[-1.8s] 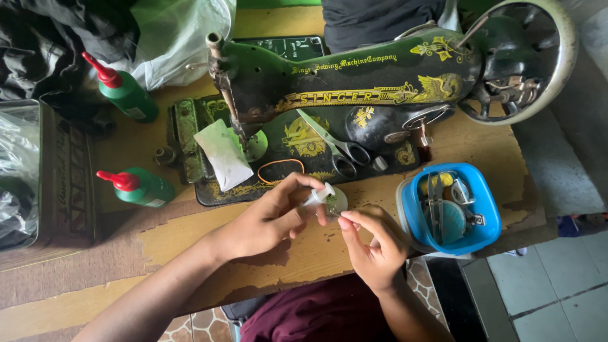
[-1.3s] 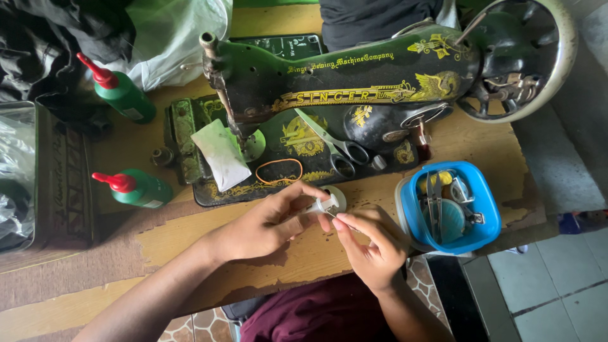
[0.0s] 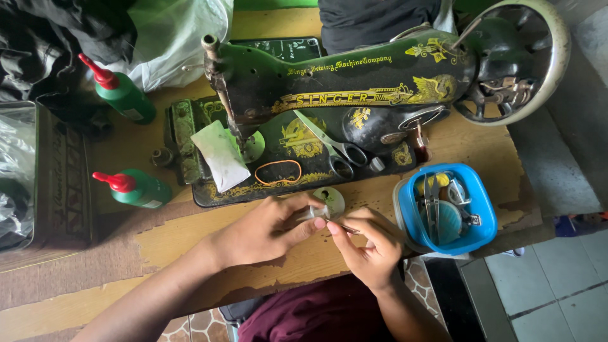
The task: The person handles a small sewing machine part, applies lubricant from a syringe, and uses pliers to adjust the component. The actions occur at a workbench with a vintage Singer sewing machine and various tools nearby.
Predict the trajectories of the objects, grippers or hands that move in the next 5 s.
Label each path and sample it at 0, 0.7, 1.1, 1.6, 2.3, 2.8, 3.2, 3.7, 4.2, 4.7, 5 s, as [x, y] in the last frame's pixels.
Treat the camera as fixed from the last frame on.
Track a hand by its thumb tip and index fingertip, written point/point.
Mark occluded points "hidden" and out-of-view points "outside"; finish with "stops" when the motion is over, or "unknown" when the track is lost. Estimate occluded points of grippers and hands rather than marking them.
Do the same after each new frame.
clear plastic syringe: [310, 214] [309, 215] [307, 215] [313, 211] [311, 210] [316, 201] [312, 208] [305, 197] [305, 199] [301, 202] [301, 203]
small metal presser foot: [331, 220] [330, 224] [340, 229] [359, 228] [378, 214] [354, 221] [347, 203] [334, 196] [318, 204] [315, 209] [310, 214]
left hand: [325, 224]/[328, 210] [320, 226]/[313, 214] [322, 226]/[305, 216] [331, 230]/[305, 218] [321, 230]/[285, 230] [299, 215]/[314, 197] [312, 224]/[328, 192] [301, 222]/[308, 149] [302, 230]/[309, 152] [304, 230]/[302, 156] [298, 234]/[308, 160]
right hand: [331, 224]/[340, 220] [330, 223]/[341, 226] [335, 221]/[346, 226] [345, 211]/[354, 216] [363, 199]/[372, 208] [335, 217]/[341, 222] [335, 207]/[342, 204] [320, 207]/[334, 201] [311, 205]/[322, 198] [321, 205]/[327, 189] [315, 211]/[317, 200]

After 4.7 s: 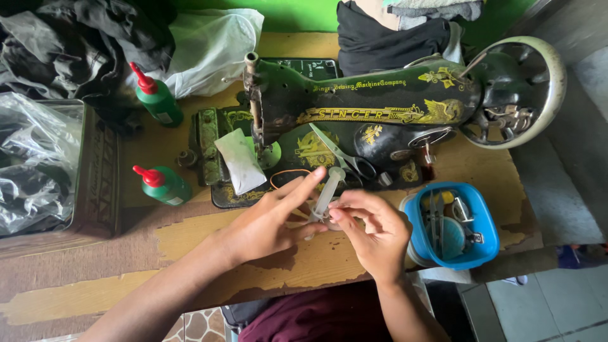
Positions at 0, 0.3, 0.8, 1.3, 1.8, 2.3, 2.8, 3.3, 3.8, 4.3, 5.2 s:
small metal presser foot: [332, 217] [326, 221] [322, 213] [322, 211] [324, 215] [329, 207] [336, 206] [334, 215] hidden hidden [317, 199]
left hand: [320, 235]/[324, 165] [314, 238]/[330, 169] [316, 240]/[331, 183] [316, 235]/[330, 191] [317, 236]/[331, 200] [326, 233]/[332, 193] [334, 223]/[339, 191] [325, 229]/[344, 192] [326, 230]/[342, 204] [324, 232]/[335, 208] [317, 218]/[319, 185]
right hand: [337, 213]/[344, 198] [330, 219]/[333, 208] [325, 217]/[333, 207] [323, 217]/[326, 193] [324, 220]/[322, 207] [328, 215]/[328, 202] [337, 208]/[338, 197] [335, 212]/[338, 207] [335, 215]/[337, 206] [334, 222]/[346, 221] [333, 220]/[340, 209]

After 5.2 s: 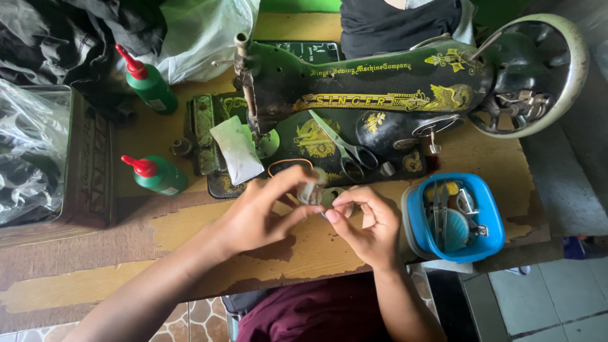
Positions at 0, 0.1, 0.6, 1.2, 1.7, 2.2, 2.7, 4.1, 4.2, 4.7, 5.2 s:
clear plastic syringe: [309, 193] [308, 194] [309, 204] [303, 201] [303, 219] [305, 220] [298, 190] [310, 177] [310, 177] [302, 172] [302, 172]
small metal presser foot: [313, 193] [313, 184] [313, 177] [310, 173] [321, 193] [328, 201] [353, 209] [342, 208] [341, 207] [346, 212] [328, 208]
left hand: [313, 212]/[315, 178] [315, 210]/[311, 164] [315, 213]/[313, 150] [309, 209]/[309, 146] [312, 227]/[327, 170] [315, 233]/[333, 179] [307, 198]/[306, 149] [297, 190]/[307, 176] [293, 190]/[308, 174] [321, 221]/[308, 205] [314, 208]/[305, 205]
right hand: [330, 213]/[338, 202] [333, 210]/[338, 201] [338, 209]/[341, 192] [329, 212]/[337, 182] [329, 210]/[342, 174] [325, 206]/[338, 179] [353, 209]/[365, 191] [341, 213]/[359, 200] [340, 214]/[359, 202] [343, 218]/[360, 210] [334, 221]/[342, 211]

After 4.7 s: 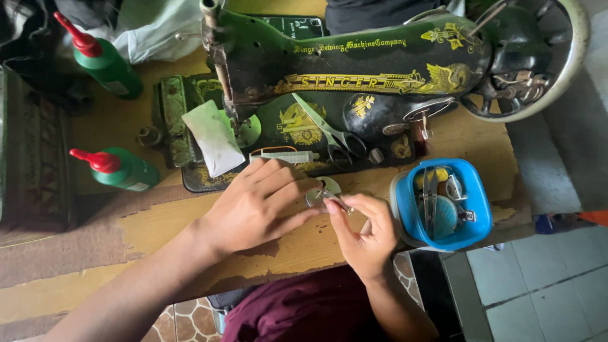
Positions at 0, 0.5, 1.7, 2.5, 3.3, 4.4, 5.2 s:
small metal presser foot: [335, 201] [318, 199] [329, 214] [326, 209] [330, 210] [333, 210] [327, 201]
left hand: [311, 213]/[297, 196] [303, 199]/[294, 197] [329, 223]/[325, 205] [321, 219]/[321, 202] [321, 219]/[319, 204] [318, 217]/[325, 204] [317, 211]/[320, 190]
right hand: [333, 208]/[350, 199] [324, 211]/[332, 201] [337, 216]/[343, 210] [337, 215]/[348, 207] [337, 215]/[350, 205] [339, 216]/[350, 203] [344, 212]/[348, 205]

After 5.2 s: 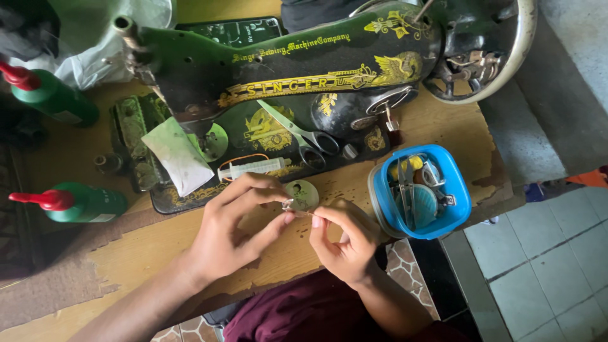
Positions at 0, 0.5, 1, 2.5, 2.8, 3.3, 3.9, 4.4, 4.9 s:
small metal presser foot: [296, 208] [301, 222] [305, 223] [304, 218] [304, 214] [299, 207] [294, 207] [276, 208] [293, 223]
left hand: [286, 220]/[285, 198] [288, 231]/[296, 221] [288, 246]/[297, 232] [293, 234]/[302, 216] [288, 227]/[292, 211] [281, 207]/[281, 189] [277, 208]/[268, 206] [263, 194]/[254, 193] [281, 213]/[279, 204]
right hand: [317, 216]/[318, 209] [314, 214]/[313, 205] [312, 215]/[314, 197] [319, 217]/[327, 209] [316, 217]/[325, 210] [308, 219]/[320, 217] [304, 222]/[318, 221] [307, 230]/[311, 231] [296, 244]/[300, 236]

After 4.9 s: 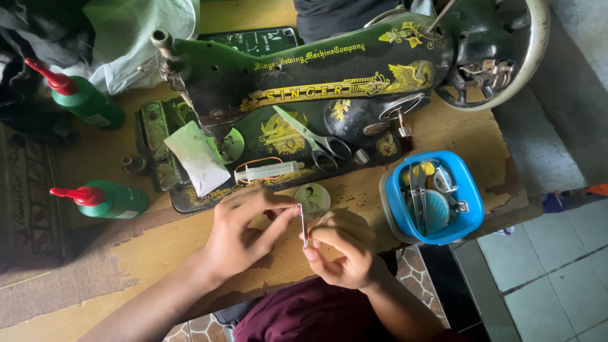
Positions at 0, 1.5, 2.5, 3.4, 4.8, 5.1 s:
small metal presser foot: [303, 225] [316, 241] [314, 226] [306, 218] [304, 214] [303, 211]
left hand: [292, 215]/[291, 206] [296, 223]/[304, 200] [303, 240]/[315, 219] [295, 226]/[296, 214] [289, 211]/[294, 204] [285, 203]/[292, 195]
right hand: [306, 245]/[310, 238] [309, 234]/[314, 226] [309, 231]/[316, 236] [320, 223]/[321, 214] [318, 225]/[320, 210] [319, 218]/[318, 207]

